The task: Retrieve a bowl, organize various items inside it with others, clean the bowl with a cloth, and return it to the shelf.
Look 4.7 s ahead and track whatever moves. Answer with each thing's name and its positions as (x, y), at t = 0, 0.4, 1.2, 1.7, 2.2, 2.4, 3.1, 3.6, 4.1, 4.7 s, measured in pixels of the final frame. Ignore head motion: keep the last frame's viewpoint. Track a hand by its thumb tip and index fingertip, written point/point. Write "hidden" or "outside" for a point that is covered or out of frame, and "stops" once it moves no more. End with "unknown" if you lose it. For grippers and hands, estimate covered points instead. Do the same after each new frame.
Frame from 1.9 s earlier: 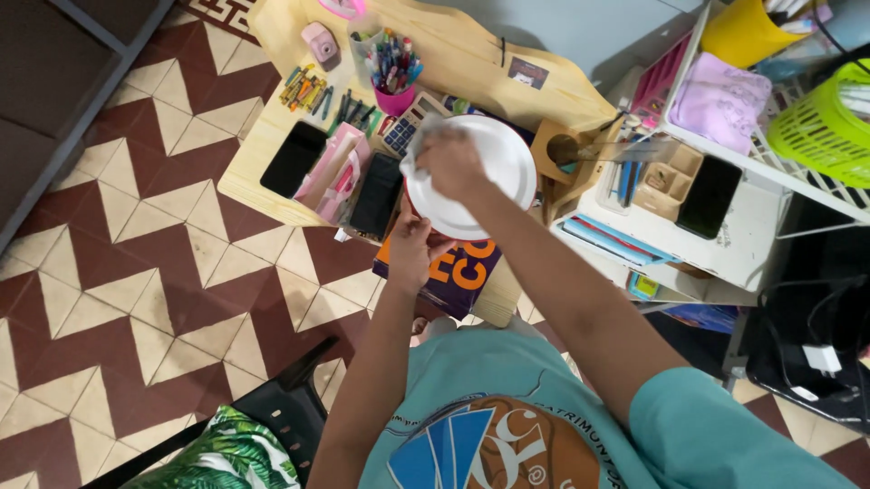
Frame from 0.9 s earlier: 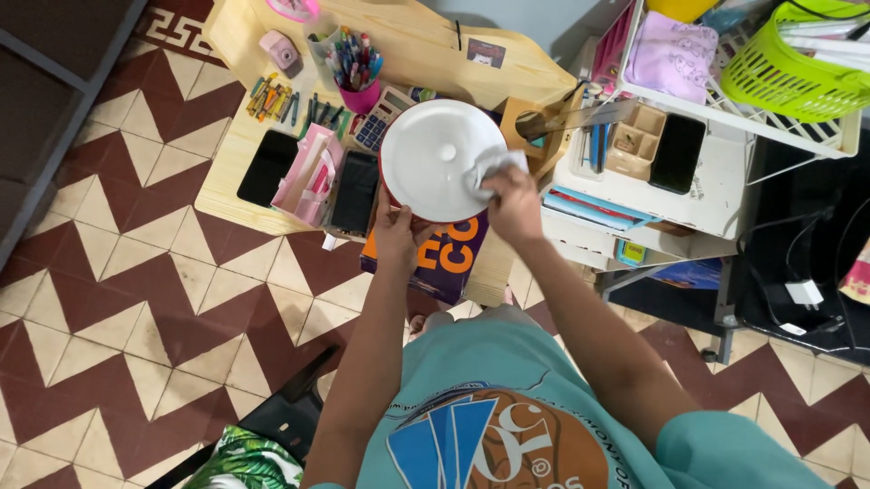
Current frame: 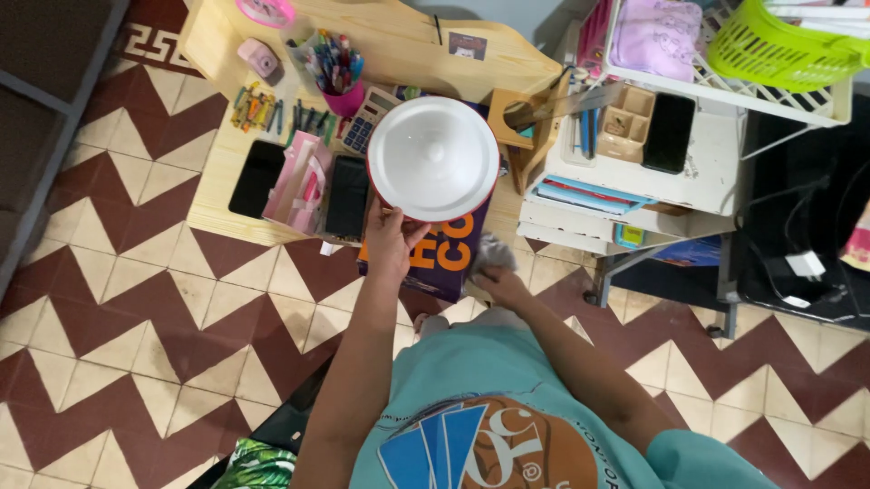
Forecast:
white enamel lidded bowl with red rim: (432, 159) (436, 157) (437, 169) (550, 232) (698, 331) (702, 351) (628, 371) (581, 414) (535, 344) (569, 249)
left hand: (399, 205)/(390, 189) (391, 198)/(380, 180) (390, 193)/(387, 189) (475, 242)/(475, 233) (605, 314)/(598, 310) (613, 339)/(606, 328) (583, 399)/(553, 372) (553, 431)/(535, 414) (515, 347)/(509, 341) (545, 248)/(543, 240)
right hand: (478, 276)/(478, 271) (512, 179)/(517, 169) (484, 163)/(502, 181) (637, 225)/(622, 232) (829, 321)/(807, 349) (836, 346)/(819, 374) (714, 364)/(690, 370) (620, 421)/(616, 424) (560, 352)/(560, 358) (586, 266)/(589, 267)

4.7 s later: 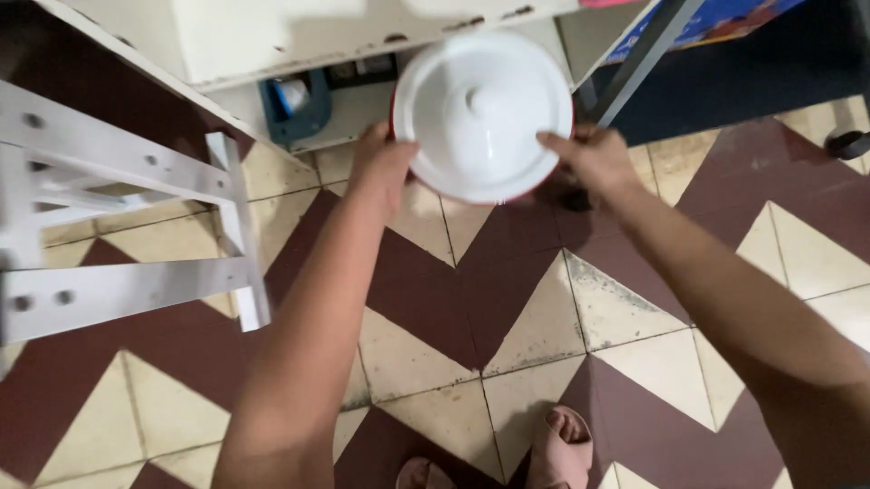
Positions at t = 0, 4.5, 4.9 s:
left hand: (418, 145)/(409, 127) (478, 103)/(467, 91) (484, 107)/(477, 86)

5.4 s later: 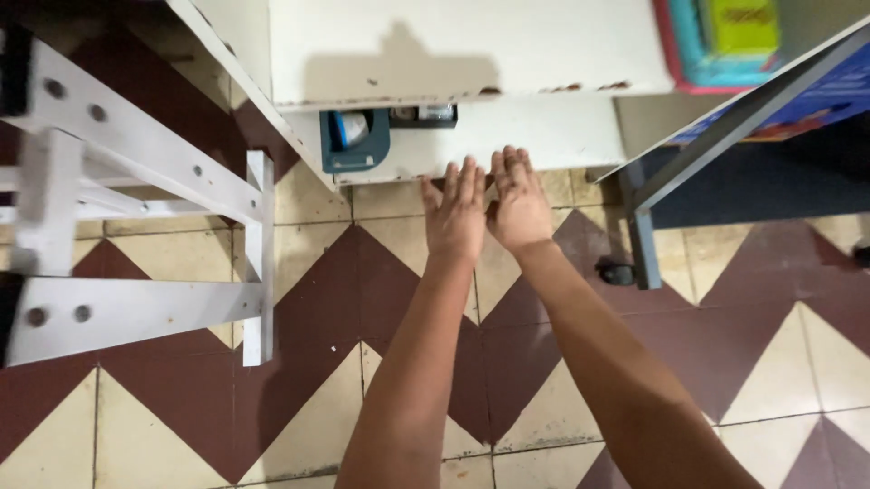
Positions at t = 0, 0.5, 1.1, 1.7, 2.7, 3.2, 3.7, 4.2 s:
grey cleaning cloth: hidden hidden hidden (300, 298) (539, 156) (558, 145) (536, 127) (544, 116)
black organizer tray with small items: (423, 115) (423, 115) (423, 115) (423, 115) (433, 136) (439, 146) stops
left hand: (472, 202)/(480, 163) (422, 307)/(427, 298) unknown
right hand: (502, 193)/(502, 146) (487, 267)/(475, 237) unknown

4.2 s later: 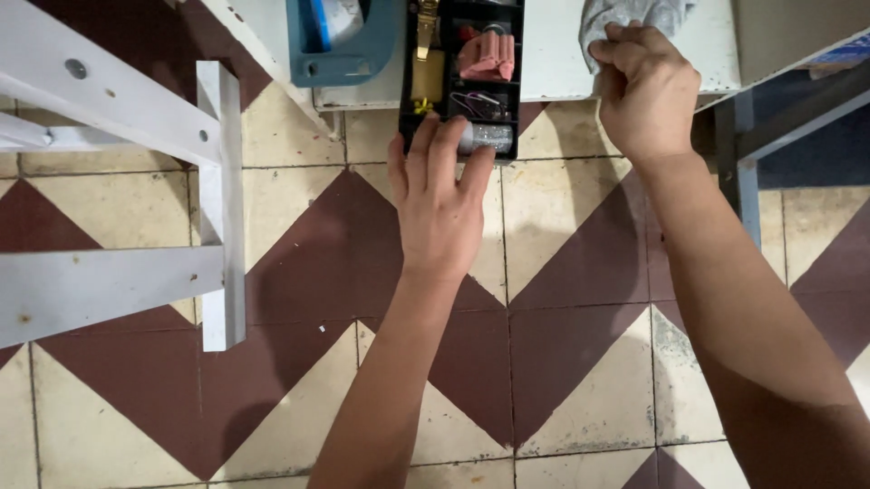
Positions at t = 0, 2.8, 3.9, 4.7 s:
grey cleaning cloth: (625, 24) (550, 106) hidden (404, 70)
black organizer tray with small items: (462, 71) (464, 97) hidden (438, 21)
left hand: (484, 165)/(484, 153) (454, 151)/(414, 121) (494, 84)/(443, 41) (340, 164)/(334, 138)
right hand: (620, 64)/(596, 49) (560, 41)/(572, 43) unknown

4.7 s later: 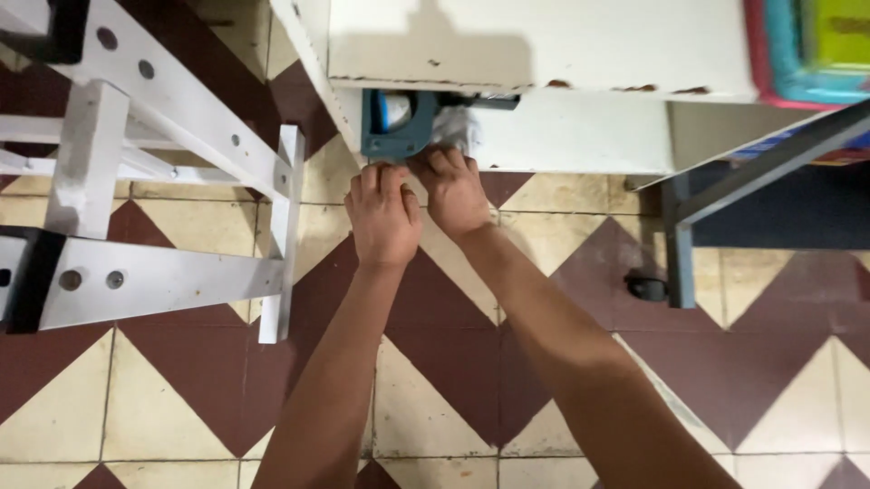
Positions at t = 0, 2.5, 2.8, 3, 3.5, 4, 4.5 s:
grey cleaning cloth: (455, 130) hidden outside outside (725, 47) (743, 46) hidden
left hand: (404, 192)/(403, 173) (512, 56)/outside (510, 75)/outside (507, 57)/outside (509, 110)/(474, 58) (504, 109)/(459, 87) unknown

